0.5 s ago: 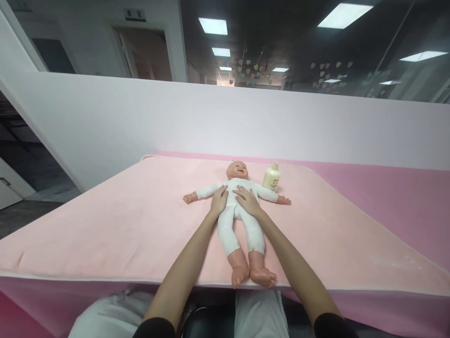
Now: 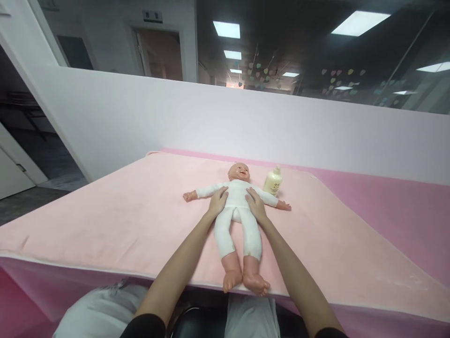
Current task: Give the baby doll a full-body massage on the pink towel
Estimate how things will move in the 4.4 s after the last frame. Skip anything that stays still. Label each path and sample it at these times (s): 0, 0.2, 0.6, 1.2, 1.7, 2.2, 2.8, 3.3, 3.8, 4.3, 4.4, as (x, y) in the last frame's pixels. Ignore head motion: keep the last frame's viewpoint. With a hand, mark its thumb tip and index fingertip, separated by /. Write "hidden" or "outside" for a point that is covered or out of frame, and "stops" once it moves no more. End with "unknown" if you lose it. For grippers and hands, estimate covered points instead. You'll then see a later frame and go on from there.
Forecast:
left hand: (227, 192)/(228, 187) (227, 193)/(228, 187) (227, 192)/(229, 187) (227, 193)/(230, 189) (245, 205)/(248, 206) (234, 195)/(234, 188) (225, 192)/(228, 187) (240, 201)/(247, 201) (224, 194)/(230, 188) (239, 202)/(245, 200) (243, 204)/(249, 203)
right hand: (246, 194)/(246, 189) (246, 195)/(246, 189) (247, 195)/(246, 190) (247, 195)/(246, 190) (247, 196)/(246, 190) (243, 200)/(237, 198) (240, 196)/(240, 189) (251, 195)/(248, 190) (235, 203)/(229, 198) (248, 196)/(248, 189) (249, 196)/(247, 190)

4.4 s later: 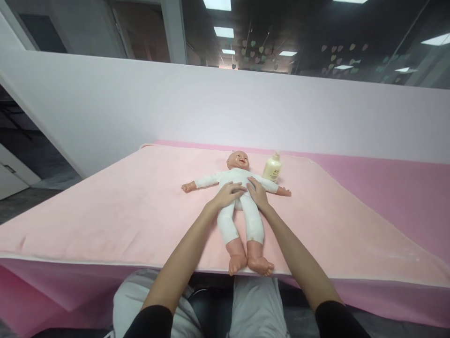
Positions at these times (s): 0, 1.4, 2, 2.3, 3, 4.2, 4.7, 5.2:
left hand: (243, 192)/(249, 191) (238, 186)/(240, 180) (225, 182)/(222, 176) (212, 183)/(210, 175) (196, 180)/(195, 182) unknown
right hand: (249, 184)/(247, 178) (245, 186)/(241, 186) (249, 183)/(251, 177) (262, 183)/(261, 184) (283, 186)/(282, 188) (273, 180)/(290, 183) (271, 180)/(285, 180) (271, 180)/(280, 176)

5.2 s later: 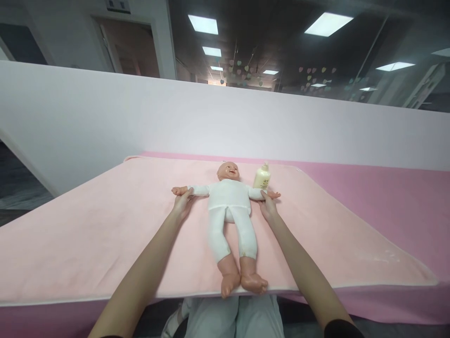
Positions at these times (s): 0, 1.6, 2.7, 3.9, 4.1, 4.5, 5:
left hand: (192, 189)/(191, 188) (207, 196)/(194, 181) (211, 194)/(216, 183) (212, 193)/(212, 181) (212, 194)/(215, 182) (206, 189)/(195, 178) (200, 189)/(181, 185)

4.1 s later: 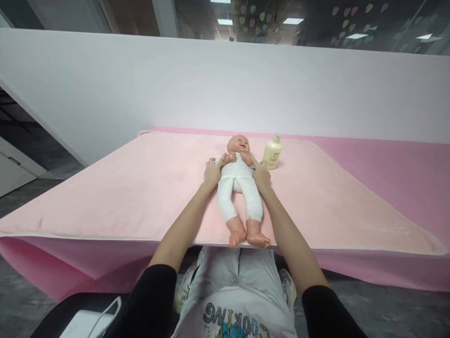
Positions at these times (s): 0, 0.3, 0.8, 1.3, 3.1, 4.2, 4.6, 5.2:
left hand: (220, 166)/(224, 154) (215, 161)/(204, 150) (209, 161)/(191, 156) (219, 165)/(219, 151) (221, 166)/(222, 153) (216, 163)/(201, 151) (217, 165)/(209, 149) (220, 166)/(228, 154)
right hand: (256, 169)/(253, 156) (262, 167)/(275, 157) (273, 167)/(281, 169) (260, 169)/(260, 153) (257, 168)/(256, 154) (271, 166)/(287, 163) (272, 166)/(288, 160) (255, 168)/(249, 156)

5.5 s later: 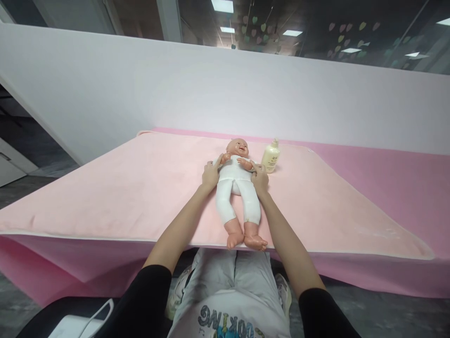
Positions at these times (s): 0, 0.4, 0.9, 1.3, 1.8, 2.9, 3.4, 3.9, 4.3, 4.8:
left hand: (219, 168)/(221, 155) (214, 167)/(204, 151) unknown
right hand: (256, 174)/(251, 161) (266, 170)/(277, 164) unknown

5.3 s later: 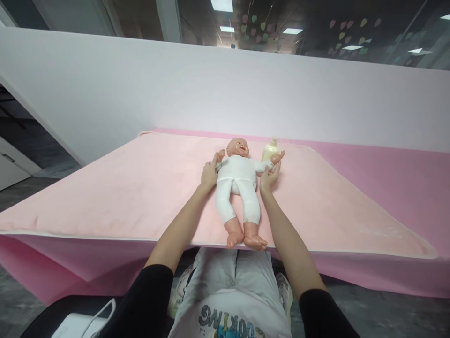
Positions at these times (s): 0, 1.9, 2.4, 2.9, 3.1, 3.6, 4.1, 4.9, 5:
left hand: (219, 168)/(214, 155) (209, 163)/(193, 156) (209, 162)/(194, 157) unknown
right hand: (269, 169)/(280, 161) (265, 169)/(277, 160) (276, 170)/(278, 170) (270, 168)/(283, 163) (258, 172)/(253, 162) (259, 169)/(260, 160) (272, 169)/(280, 167) (252, 170)/(248, 164) (253, 170)/(248, 165)

